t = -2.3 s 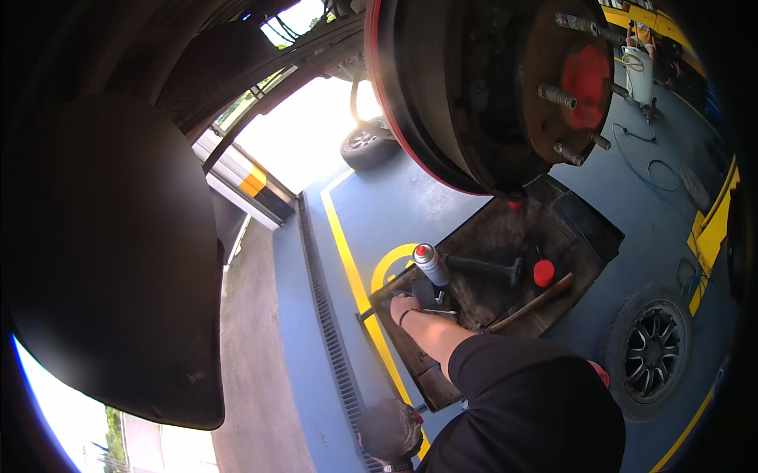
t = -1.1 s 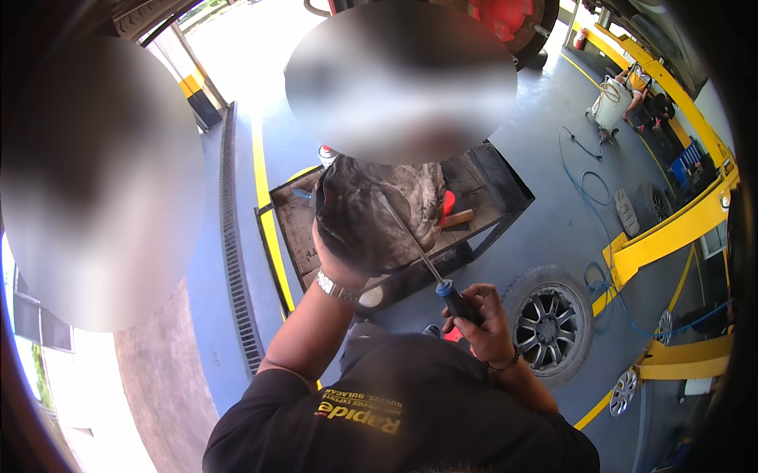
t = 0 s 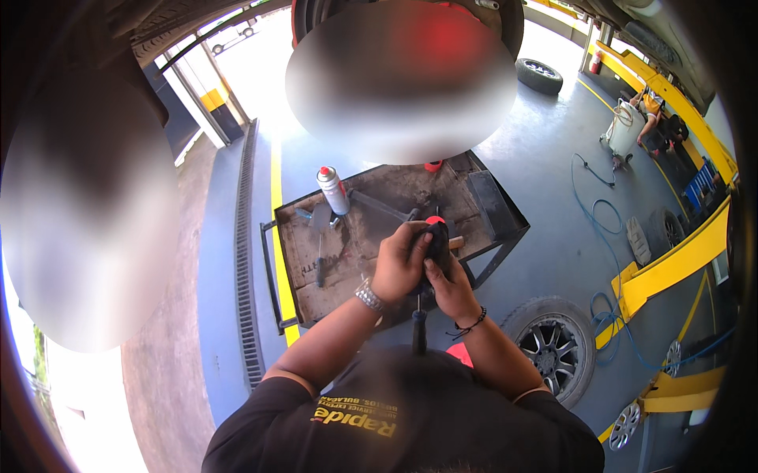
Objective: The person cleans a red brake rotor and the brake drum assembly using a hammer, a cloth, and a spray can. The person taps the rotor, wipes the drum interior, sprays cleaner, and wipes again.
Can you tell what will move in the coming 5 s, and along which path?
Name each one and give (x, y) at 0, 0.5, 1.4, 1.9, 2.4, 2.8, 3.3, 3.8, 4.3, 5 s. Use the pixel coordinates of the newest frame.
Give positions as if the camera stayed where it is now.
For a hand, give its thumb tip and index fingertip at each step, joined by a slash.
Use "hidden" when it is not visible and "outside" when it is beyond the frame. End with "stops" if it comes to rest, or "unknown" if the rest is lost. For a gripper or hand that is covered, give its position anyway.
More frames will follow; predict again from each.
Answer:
dirty multicolored cloth: (436, 246) (373, 248) (349, 87) (354, 78) (345, 102) (399, 137) (394, 152) (354, 103) outside outside
long screwdriver with black and blue handle: (419, 310) (381, 314) (361, 174) (366, 165) (373, 170) (446, 184) (437, 215) (389, 176) (363, 61) (335, 30)
left hand: (426, 236)/(426, 226) (367, 234)/(361, 210) (344, 122)/(333, 84) (356, 132)/(334, 81) (372, 149)/(331, 95) (424, 173)/(395, 132) (413, 213)/(388, 155) (381, 166)/(348, 106) (329, 12)/outside (335, 32)/outside
right hand: (425, 266)/(432, 233) (366, 280)/(364, 256) (357, 125)/(355, 102) (368, 123)/(362, 96) (365, 130)/(350, 110) (427, 151)/(404, 129) (425, 179)/(399, 147) (375, 132)/(364, 113) (352, 1)/(346, 16) (324, 61)/(336, 22)

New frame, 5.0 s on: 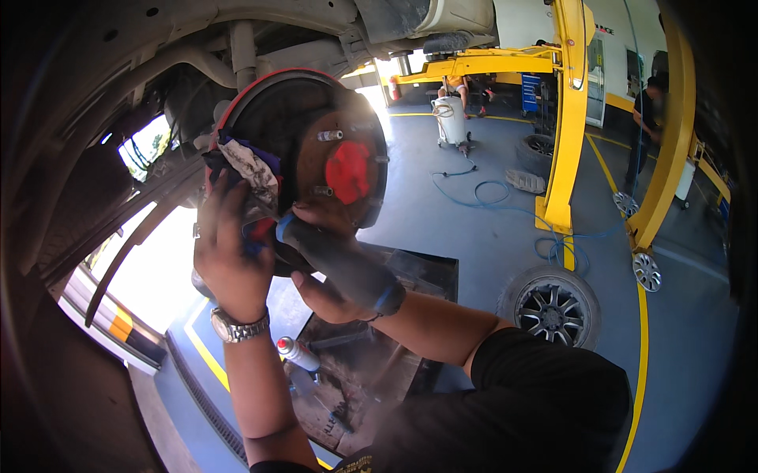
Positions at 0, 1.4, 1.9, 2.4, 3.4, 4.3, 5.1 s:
dirty multicolored cloth: (249, 171) (338, 287) (359, 263) (286, 272) (266, 107) (265, 79) (260, 149)
long screwdriver with black and blue handle: (288, 228) (393, 305) (409, 286) (403, 297) (347, 82) (342, 73) (263, 221)
left hand: (254, 223)/(244, 180) (364, 289)/(343, 279) (386, 269)/(368, 263) (352, 269)/(313, 262) (228, 145)/(245, 96) (316, 103)/(309, 90) (289, 214)/(281, 189)
right hand: (293, 261)/(287, 220) (414, 340)/(410, 321) (433, 310)/(428, 299) (509, 350)/(485, 308) (417, 68)/(402, 69) (478, 77)/(427, 59) (353, 348)/(343, 302)

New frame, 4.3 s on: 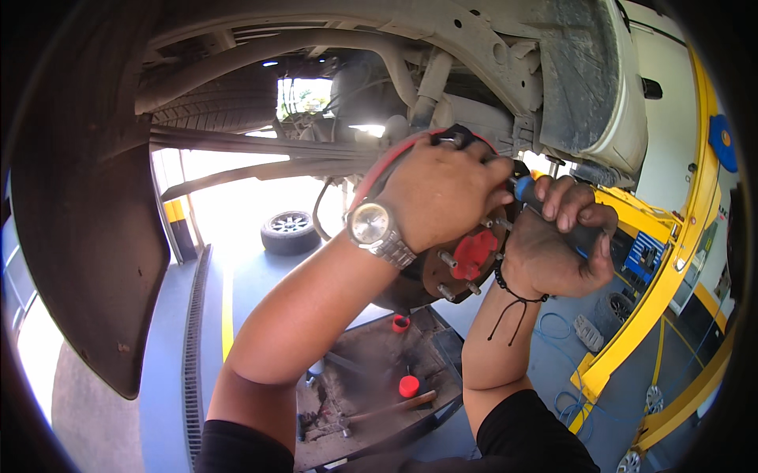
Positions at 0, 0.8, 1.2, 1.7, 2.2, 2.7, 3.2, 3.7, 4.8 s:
dirty multicolored cloth: (457, 140) (422, 194) (398, 293) (376, 282) (381, 279) (407, 213) (454, 174) (407, 209) (458, 179)
long screwdriver with black and blue handle: (525, 189) (410, 265) (401, 348) (405, 297) (421, 245) (477, 135) (511, 125) (511, 154) (515, 138)
left hand: (485, 188)/(485, 173) (411, 259)/(420, 237) (386, 322)/(382, 297) (341, 281)/(343, 255) (362, 253)/(361, 244) (392, 177)/(391, 168) (422, 151)/(435, 117) (377, 173)/(367, 166) (445, 158)/(444, 143)
right hand: (608, 254)/(585, 221) (425, 395)/(431, 360) (409, 435)/(408, 409) (469, 394)/(459, 345) (526, 249)/(484, 236) (564, 95)/(540, 92) (585, 84)/(571, 89) (557, 163)/(550, 125) (563, 132)/(556, 139)

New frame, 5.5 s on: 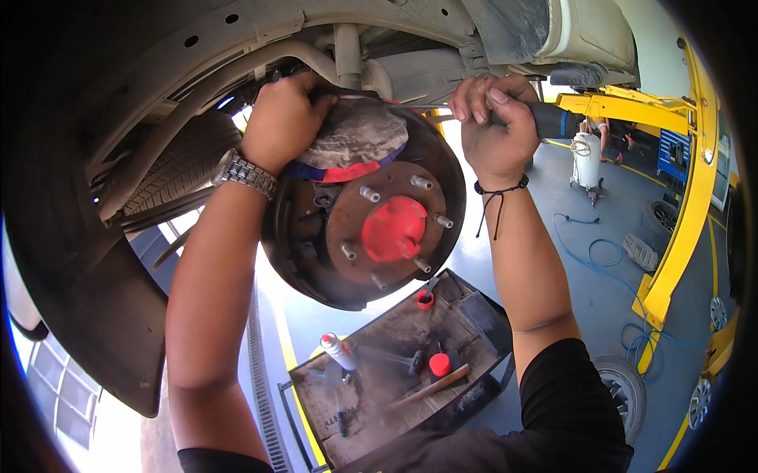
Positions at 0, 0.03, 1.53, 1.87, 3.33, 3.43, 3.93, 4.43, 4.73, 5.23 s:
dirty multicolored cloth: (352, 140) (353, 138) (350, 137) (375, 128) (436, 255) (430, 287) (443, 304) (348, 412) (306, 429) (345, 447)
long screwdriver with black and blue handle: (455, 108) (459, 106) (451, 114) (478, 137) (482, 318) (498, 338) (490, 376) (494, 381) (419, 407) (381, 387)
left hand: (329, 100)/(323, 85) (331, 99)/(325, 85) (365, 84)/(359, 70) (404, 97)/(410, 84) (472, 280)/(469, 275) (469, 312)/(467, 310) (415, 323)/(429, 295) (341, 414)/(336, 411) (302, 431)/(289, 423) (332, 452)/(335, 446)
right hand: (505, 99)/(497, 100) (510, 101)/(502, 101) (501, 101)/(498, 98) (527, 143)/(517, 142) (499, 309)/(496, 308) (524, 332)/(512, 330) (475, 376)/(483, 375) (496, 385)/(498, 380) (434, 420)/(425, 406) (408, 407)/(410, 402)

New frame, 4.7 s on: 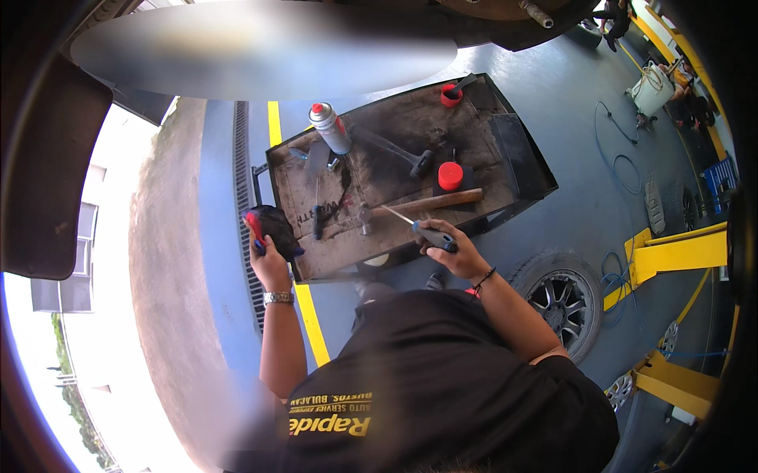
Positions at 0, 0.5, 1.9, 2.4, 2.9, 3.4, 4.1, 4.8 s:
dirty multicolored cloth: (272, 231) (315, 256) (608, 33) (613, 41) (577, 59) (653, 46) (572, 57) (548, 61)
long screwdriver with black and blue handle: (417, 226) (372, 184) stops
left hand: (268, 234)/(253, 222) (299, 262)/(305, 252) (386, 235)/(391, 229) (343, 233)/(349, 231) (339, 252)/(345, 250) (330, 244)/(335, 243) (316, 252)/(317, 253) (322, 264)/(322, 261)
right hand: (429, 249)/(422, 226) (398, 217)/(401, 212) (529, 59)/(517, 35) (531, 57)/(530, 25) (502, 63)/(510, 43) (618, 63)/(627, 41) (496, 71)/(498, 53) (509, 82)/(517, 80)

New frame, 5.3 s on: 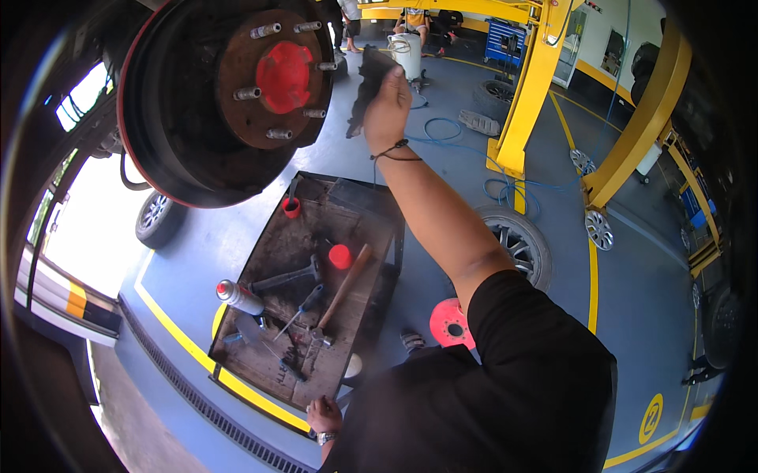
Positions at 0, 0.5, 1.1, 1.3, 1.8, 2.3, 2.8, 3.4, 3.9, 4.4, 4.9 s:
dirty multicolored cloth: (371, 85) (326, 138) (336, 155) (334, 170) (246, 160) (303, 161) (256, 105) (232, 141) (343, 215) (305, 317) (296, 341)
left hand: (326, 399)/(324, 398) (328, 400)/(325, 399) (327, 398)/(324, 397) (329, 397)/(327, 398) (331, 397)/(328, 396) (336, 397)/(330, 394) (336, 396)/(329, 393) (334, 396)/(329, 394) (335, 399)/(331, 398) (329, 395)/(320, 391) (257, 338)/(249, 331)
right hand: (399, 66)/(372, 59) (322, 89)/(328, 75) (323, 106)/(346, 100) (336, 126)/(337, 135) (228, 160)/(229, 142) (288, 188)/(272, 173) (232, 172)/(248, 118) (186, 174)/(200, 120) (340, 202)/(353, 197) (343, 267)/(346, 268) (412, 294)/(411, 293)

